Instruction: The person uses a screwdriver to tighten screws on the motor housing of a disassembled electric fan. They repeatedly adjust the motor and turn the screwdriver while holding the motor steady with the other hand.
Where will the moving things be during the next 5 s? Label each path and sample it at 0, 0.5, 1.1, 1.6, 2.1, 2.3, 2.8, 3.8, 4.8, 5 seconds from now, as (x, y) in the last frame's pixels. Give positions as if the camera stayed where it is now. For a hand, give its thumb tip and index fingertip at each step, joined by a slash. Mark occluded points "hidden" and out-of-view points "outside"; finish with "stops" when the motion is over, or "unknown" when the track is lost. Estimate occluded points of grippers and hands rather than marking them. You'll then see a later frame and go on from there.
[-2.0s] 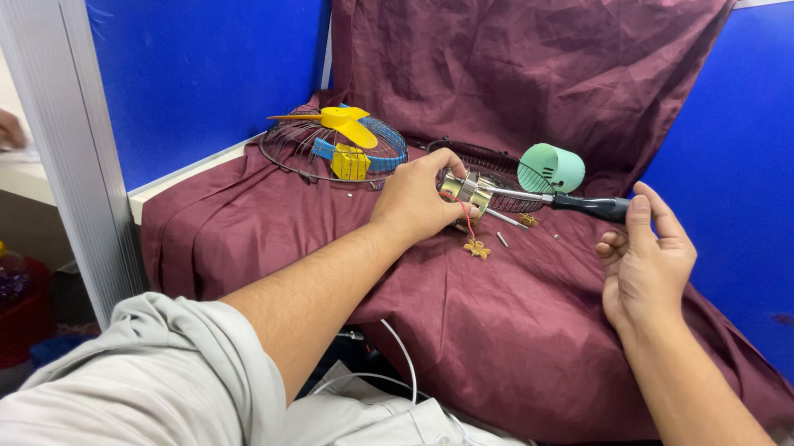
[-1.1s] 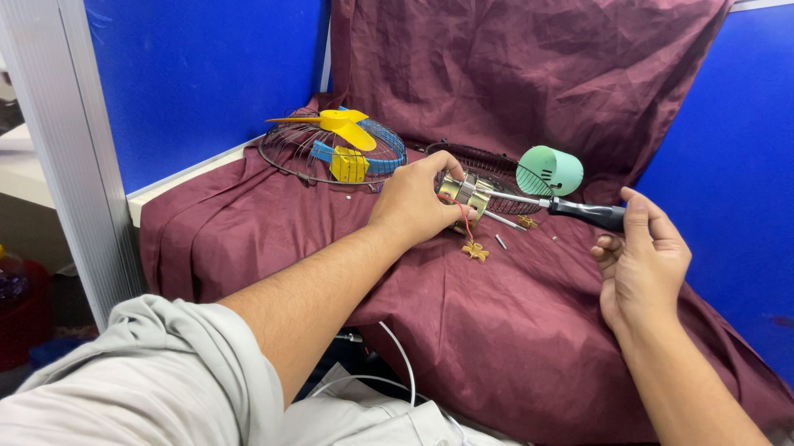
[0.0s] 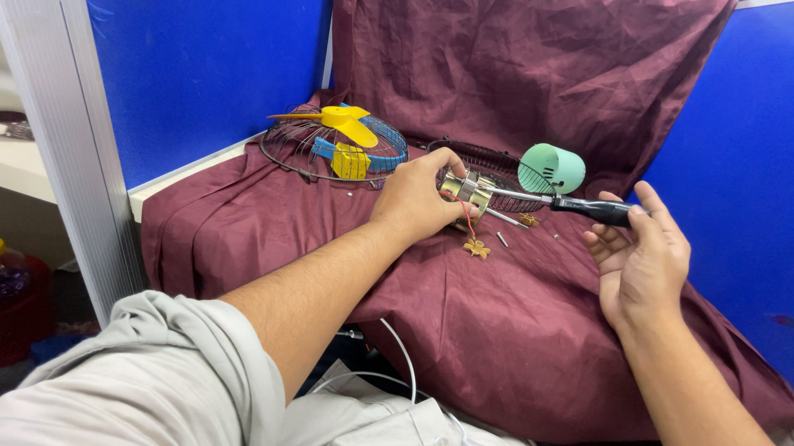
left hand: (476, 214)/(459, 180) (476, 214)/(458, 180) (476, 214)/(458, 179) (476, 215)/(458, 180) (476, 214)/(459, 179) (477, 215)/(458, 179) (477, 215)/(459, 178) (477, 216)/(458, 180) (476, 230)/(464, 170) (469, 241)/(463, 164)
right hand: (642, 206)/(636, 186) (640, 200)/(633, 186) (642, 196)/(614, 194) (637, 198)/(615, 196) (631, 206)/(616, 196) (632, 203)/(624, 188) (633, 202)/(630, 188) (630, 203)/(620, 196) (617, 211)/(623, 210) (615, 211)/(618, 210)

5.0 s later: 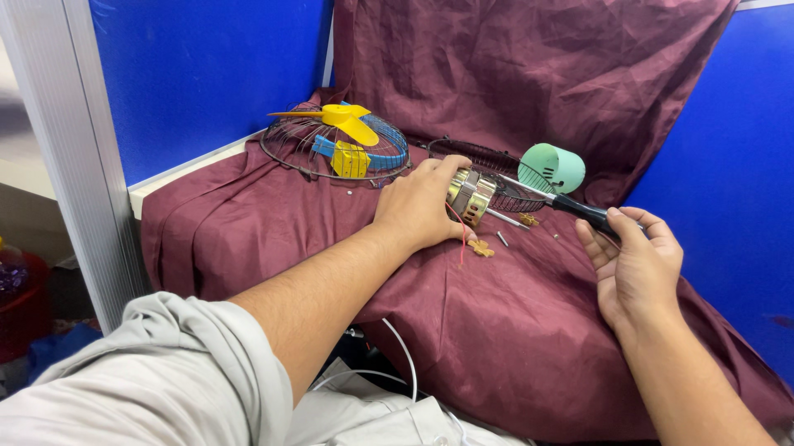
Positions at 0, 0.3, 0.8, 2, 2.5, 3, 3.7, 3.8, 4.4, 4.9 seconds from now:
metal fan motor: (469, 195) (471, 193) (480, 185) (475, 189) (485, 188) stops
black-handled screwdriver: (566, 203) (565, 205) (568, 207) (581, 205) (590, 218) (595, 220) (590, 236) (585, 233) (596, 245) (610, 259)
thin red wire: (463, 235) (473, 229) (463, 216) (476, 155) (490, 211) (403, 109) (340, 178) stops
left hand: (470, 240)/(465, 163) (470, 226)/(466, 149) (477, 193)/(458, 161) (478, 180)/(449, 170) (498, 198)/(476, 166) (421, 137)/(399, 96) (354, 182)/(345, 178) (370, 174)/(359, 175) (486, 115)/(481, 121) (472, 160)/(463, 163)
right hand: (616, 211)/(618, 209) (615, 210)/(616, 209) (612, 209)/(613, 208) (617, 212)/(625, 209) (624, 217)/(638, 215) (627, 217)/(644, 212) (629, 233)/(633, 225) (623, 235)/(623, 228) (544, 229)/(545, 217) (499, 231)/(497, 218)

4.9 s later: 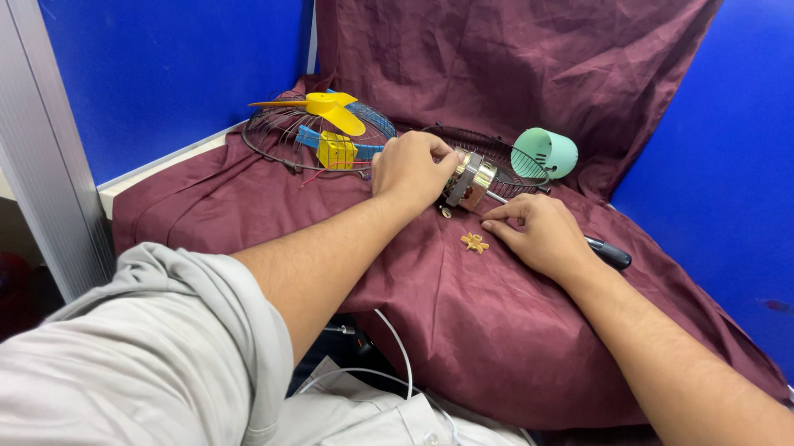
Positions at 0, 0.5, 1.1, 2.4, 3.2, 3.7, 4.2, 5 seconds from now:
small silver screw: hidden hidden (496, 185) (498, 168) hidden hidden hidden hidden
left hand: (458, 155)/(449, 159) (466, 158)/(454, 162) (467, 168)/(456, 166) (466, 179)/(464, 164) stops
right hand: (487, 225)/(485, 212) (509, 202)/(496, 193) (511, 191)/(501, 185) (504, 175)/(505, 166) (497, 184)/(499, 177) (488, 181)/(491, 174) (490, 185)/(491, 180) (490, 185)/(489, 180)

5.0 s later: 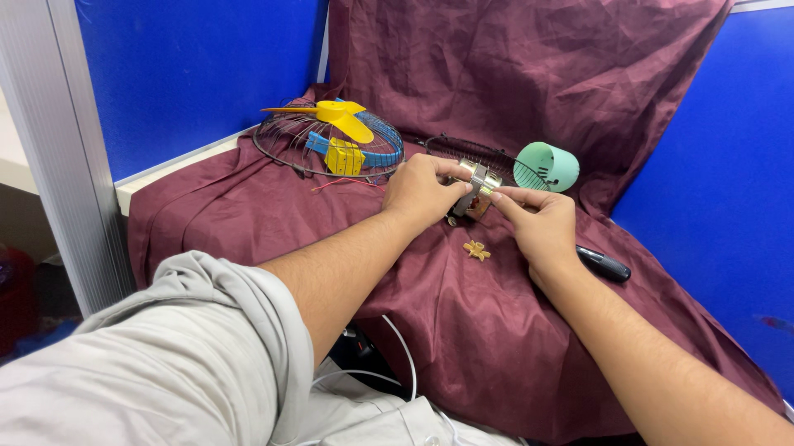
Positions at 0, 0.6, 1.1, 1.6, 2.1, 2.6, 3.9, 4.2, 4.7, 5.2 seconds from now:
black-handled screwdriver: (587, 256) (587, 256) (587, 256) (587, 256) (587, 256) (587, 256) (587, 256) (587, 256) (587, 256) (558, 246)
left hand: (467, 188)/(469, 172) (465, 187)/(466, 172) (465, 186)/(465, 171) (465, 185)/(465, 170) (471, 174)/(465, 171) (471, 175)/(464, 172) (483, 197)/(466, 177) stops
right hand: (495, 193)/(494, 188) (496, 193)/(493, 190) (496, 194)/(493, 192) (494, 195)/(491, 191) (496, 191)/(493, 191) (494, 186)/(493, 191) (499, 192)/(496, 188) (500, 192)/(497, 189) (548, 193)/(545, 193) (552, 246)/(569, 228)

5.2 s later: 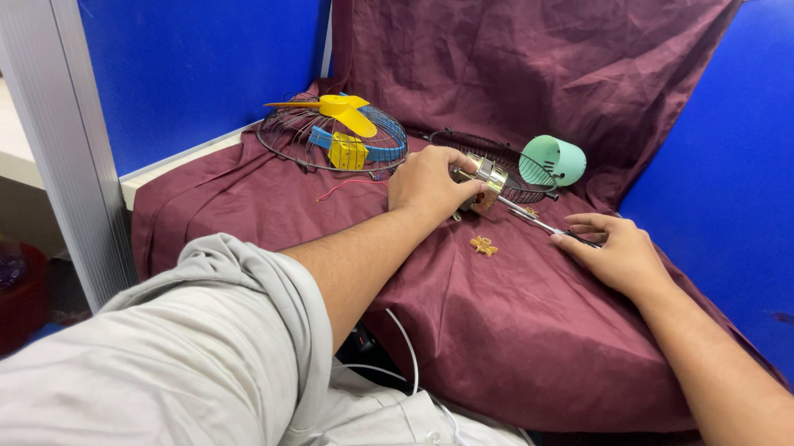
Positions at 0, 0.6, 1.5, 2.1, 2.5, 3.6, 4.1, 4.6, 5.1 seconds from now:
black-handled screwdriver: (564, 237) (577, 208) (567, 212) (565, 214) (566, 215) (559, 220) (560, 212) stops
left hand: (485, 188)/(469, 170) (483, 188)/(469, 170) (482, 188)/(471, 171) (478, 181)/(473, 170) (478, 170)/(468, 166) (473, 165)/(465, 164) stops
right hand: (557, 240)/(574, 221) (584, 218)/(584, 199) (561, 225)/(565, 201) (558, 227)/(563, 200) (561, 224)/(567, 200) (558, 227)/(564, 203) (563, 223)/(576, 205) (558, 223)/(570, 203) (557, 225)/(568, 204)

